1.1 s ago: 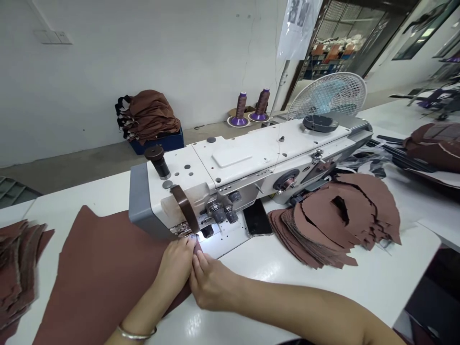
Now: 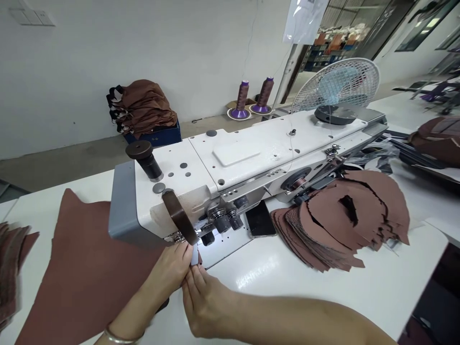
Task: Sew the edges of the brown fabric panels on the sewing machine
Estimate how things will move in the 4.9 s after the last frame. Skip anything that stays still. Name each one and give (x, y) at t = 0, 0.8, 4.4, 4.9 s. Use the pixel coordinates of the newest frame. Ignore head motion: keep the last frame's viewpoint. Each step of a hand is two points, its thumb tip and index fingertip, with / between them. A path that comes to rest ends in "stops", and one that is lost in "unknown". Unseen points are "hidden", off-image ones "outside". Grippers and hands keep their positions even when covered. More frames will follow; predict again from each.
large brown fabric panel: (90, 273) (75, 269) hidden hidden
small curved brown fabric piece: (195, 256) (192, 246) hidden hidden
small curved brown fabric piece: hidden hidden (379, 198) outside
left hand: (184, 255)/(191, 252) (176, 252)/(182, 253) unknown
right hand: (188, 299)/(181, 283) (183, 286)/(177, 267) (393, 220)/(359, 208) outside

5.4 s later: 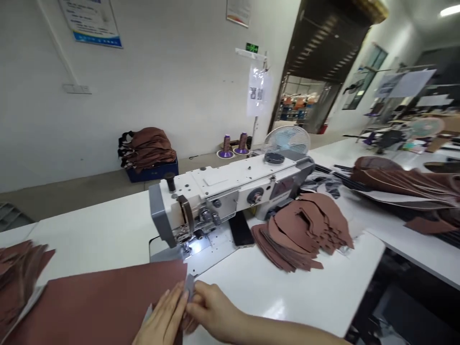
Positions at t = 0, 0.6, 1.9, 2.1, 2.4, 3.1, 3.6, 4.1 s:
large brown fabric panel: hidden (84, 310) (106, 309) (104, 312) (103, 314) (110, 306) (117, 293) (117, 288)
small curved brown fabric piece: (187, 289) (172, 266) (187, 258) (186, 257) (186, 257) (187, 262) (187, 257) (188, 254)
right hand: (183, 307)/(182, 304) (167, 318)/(163, 305) (192, 288)/(188, 283) (192, 290)/(188, 283) (192, 289)/(188, 281) (194, 302)/(192, 296) (192, 290)/(189, 283) (193, 282)/(192, 281)

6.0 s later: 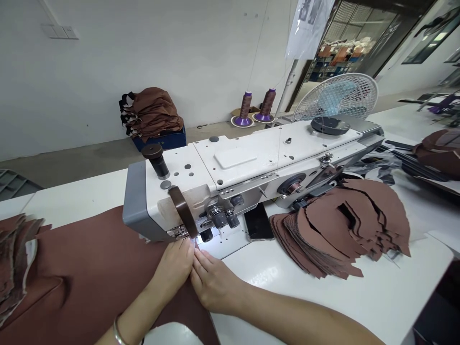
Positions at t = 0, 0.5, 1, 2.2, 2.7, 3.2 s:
large brown fabric panel: (101, 268) (93, 267) (96, 259) (102, 245) (100, 247) (103, 252)
right hand: (196, 281)/(190, 266) (196, 292)/(190, 278) (192, 302)/(186, 287) (185, 273)/(179, 260) (185, 273)/(179, 261) (185, 276)/(179, 263)

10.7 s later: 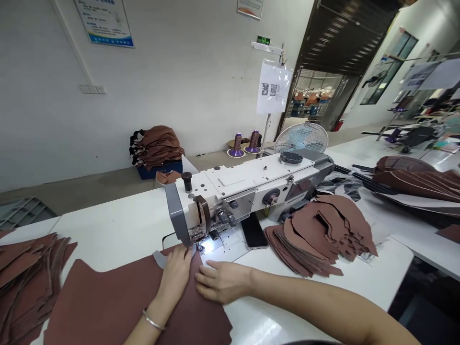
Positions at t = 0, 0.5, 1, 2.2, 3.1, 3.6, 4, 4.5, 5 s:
large brown fabric panel: (122, 302) (128, 300) (139, 297) (136, 299) (135, 299) (137, 301) (140, 295) (138, 290) (134, 289)
small curved brown fabric piece: (171, 258) (173, 269) (178, 269) (178, 270) (179, 268) (184, 274) (185, 268) (189, 260) (198, 254)
left hand: (184, 258)/(193, 248) (190, 265)/(197, 255) (193, 265)/(200, 254) (194, 266)/(201, 256) (194, 263)/(201, 256) (195, 268)/(202, 260) (192, 263)/(200, 254) (191, 260)/(198, 253) (192, 260)/(198, 259)
right hand: (205, 294)/(199, 287) (202, 291)/(196, 286) (204, 287)/(201, 284) (206, 287)/(203, 284) (206, 283)/(204, 283) (209, 283)/(210, 287) unknown

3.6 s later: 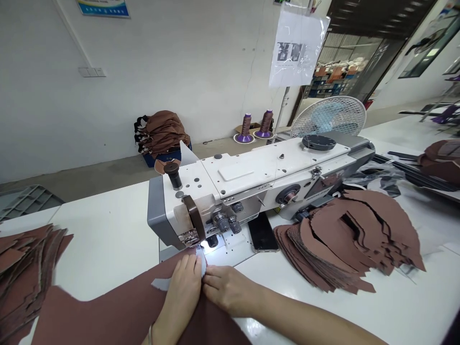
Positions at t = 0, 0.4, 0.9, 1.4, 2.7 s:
large brown fabric panel: (122, 311) (128, 301) (124, 297) (120, 296) (119, 276)
small curved brown fabric piece: (178, 278) (181, 270) (185, 262) (196, 255) (199, 252)
left hand: (192, 270)/(201, 262) (189, 265)/(199, 254) (187, 262)/(196, 253) (189, 262)/(196, 259) (194, 263)/(202, 262)

